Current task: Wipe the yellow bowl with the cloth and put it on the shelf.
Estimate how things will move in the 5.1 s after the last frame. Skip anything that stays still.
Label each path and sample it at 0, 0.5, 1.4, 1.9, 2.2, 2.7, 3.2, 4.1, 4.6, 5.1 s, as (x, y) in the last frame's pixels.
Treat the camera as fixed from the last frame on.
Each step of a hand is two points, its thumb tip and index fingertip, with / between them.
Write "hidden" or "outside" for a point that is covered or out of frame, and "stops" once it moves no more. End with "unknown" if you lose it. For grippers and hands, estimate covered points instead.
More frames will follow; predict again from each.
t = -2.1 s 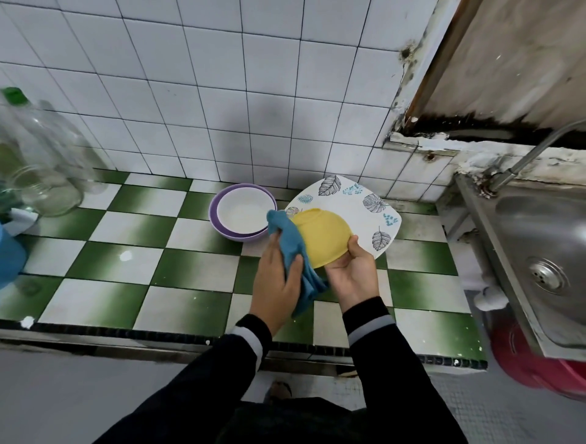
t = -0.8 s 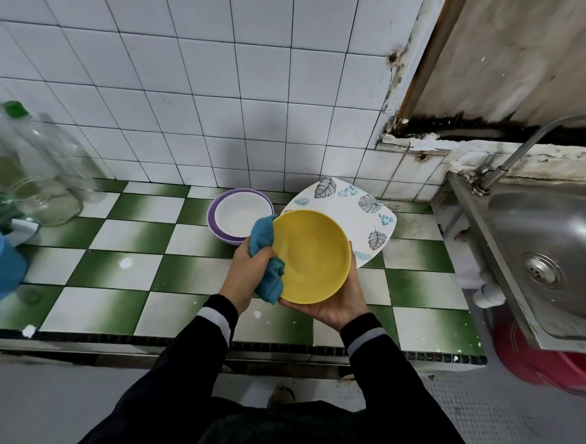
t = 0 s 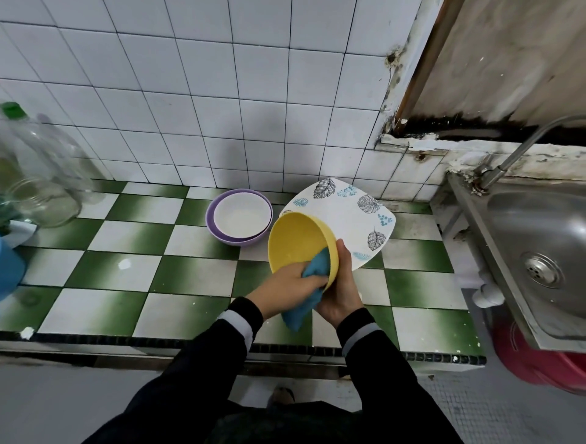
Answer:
yellow bowl: (301, 247) (310, 249) (325, 245) (349, 263) (400, 292) outside outside outside outside outside
blue cloth: (309, 286) (307, 255) (278, 244) (291, 268) (343, 266) (530, 347) outside outside outside outside
left hand: (329, 277)/(326, 284) (309, 276)/(307, 256) (278, 237)/(279, 231) (285, 260)/(290, 252) (348, 259)/(351, 259) (551, 336)/(546, 334) outside outside outside outside
right hand: (333, 239)/(295, 250) (343, 242)/(300, 245) (360, 241)/(318, 240) (371, 252)/(356, 255) (423, 279)/(407, 288) outside outside outside outside outside

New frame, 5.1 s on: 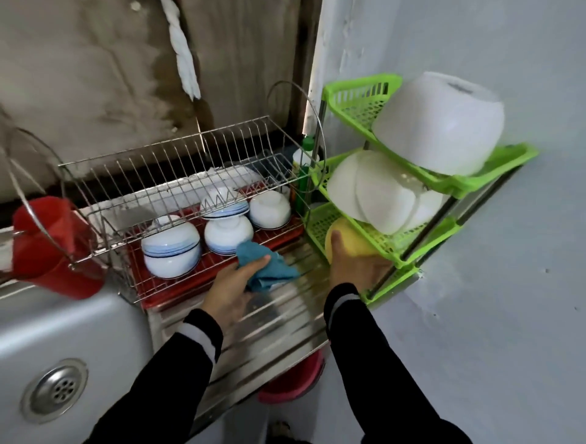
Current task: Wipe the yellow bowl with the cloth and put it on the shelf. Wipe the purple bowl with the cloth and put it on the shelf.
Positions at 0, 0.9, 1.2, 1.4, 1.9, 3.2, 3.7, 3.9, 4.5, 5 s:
blue cloth: (266, 266) (184, 316) (36, 433) outside hidden hidden hidden hidden hidden hidden
left hand: (270, 260)/(272, 258) (191, 310)/(187, 304) (47, 427)/(42, 417) outside unknown
right hand: (339, 230)/(387, 263) (264, 289)/(282, 269) (146, 378)/(167, 345) outside/(38, 436) outside unknown

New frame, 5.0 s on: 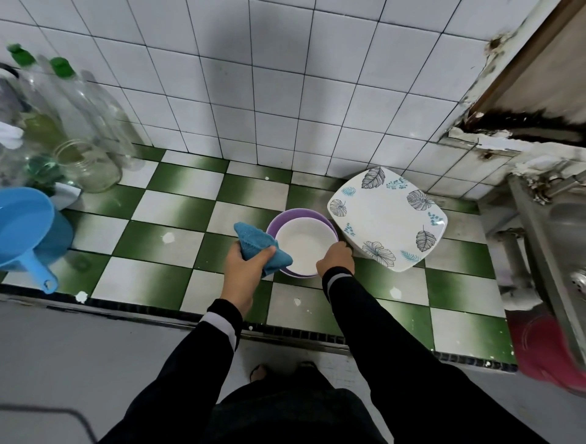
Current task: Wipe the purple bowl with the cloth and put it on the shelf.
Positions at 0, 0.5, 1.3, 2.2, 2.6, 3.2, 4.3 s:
blue cloth: (261, 245) (263, 247) (273, 232) (299, 216) (335, 225) (336, 217) (311, 202)
white bowl with blue stripes: (306, 244) (305, 245) (317, 224) (334, 217) (327, 217) (321, 217) (312, 213)
left hand: (272, 243)/(257, 234) (274, 244)/(260, 236) (283, 230)/(268, 222) (313, 212)/(297, 206) (333, 241)/(328, 222) (327, 237)/(332, 204) (302, 216)/(306, 188)
right hand: (323, 263)/(341, 250) (327, 257)/(346, 240) (345, 227)/(347, 225) (363, 228)/(370, 240) (361, 225)/(366, 237) (360, 229)/(351, 208) (343, 225)/(338, 203)

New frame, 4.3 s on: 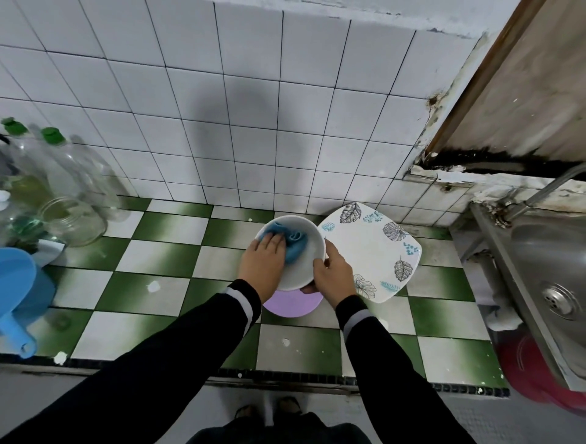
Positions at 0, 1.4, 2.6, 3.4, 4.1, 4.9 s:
blue cloth: (289, 242) (308, 266) (294, 270) (300, 265) (259, 250) (319, 231)
white bowl with blue stripes: (291, 252) (292, 247) (291, 264) (302, 258) (310, 232) (324, 264)
left hand: (281, 256)/(284, 229) (304, 281)/(306, 279) (282, 284)/(290, 270) (308, 287)/(304, 271) (267, 236)/(264, 241) (319, 246)/(320, 217)
right hand: (320, 263)/(315, 242) (323, 253)/(318, 230) (317, 272)/(311, 251) (318, 245)/(314, 251) (338, 238)/(338, 230) (324, 227)/(312, 231)

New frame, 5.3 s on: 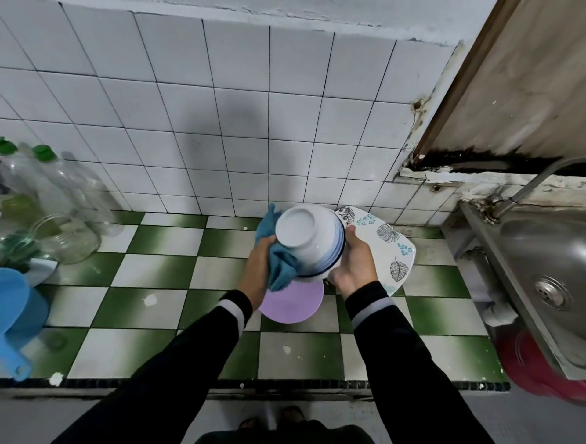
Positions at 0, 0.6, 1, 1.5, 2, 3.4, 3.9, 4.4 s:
blue cloth: (277, 256) (288, 250) (305, 239) (285, 262) (309, 239) (314, 254) (315, 267) (290, 236)
white bowl with blue stripes: (309, 241) (306, 237) (309, 238) (312, 239) hidden (296, 256) (300, 249) (287, 256)
left hand: (275, 241)/(287, 244) (284, 230)/(291, 237) (304, 246)/(303, 218) (278, 237)/(285, 231) (300, 255)/(312, 227) (323, 272)/(321, 239) (324, 253)/(329, 270) (306, 242)/(273, 235)
right hand: (344, 227)/(323, 227) (319, 224)/(310, 226) (310, 232)/(298, 230) (344, 231)/(333, 228) (316, 238)/(303, 230) (325, 239)/(293, 241) (334, 234)/(301, 245) (309, 233)/(285, 239)

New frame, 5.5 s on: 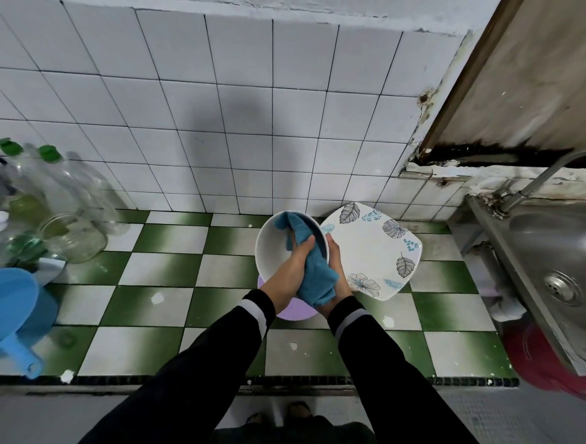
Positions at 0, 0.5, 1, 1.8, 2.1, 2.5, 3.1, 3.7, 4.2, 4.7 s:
blue cloth: (312, 264) (310, 290) (275, 273) (338, 278) (434, 308) outside outside outside outside outside
white bowl with blue stripes: hidden (318, 246) (347, 258) (406, 303) (526, 359) outside outside outside outside outside
left hand: (311, 236)/(307, 235) (323, 277)/(326, 277) (271, 239)/(281, 256) (346, 264)/(340, 267) (443, 295)/(438, 300) outside outside outside outside outside

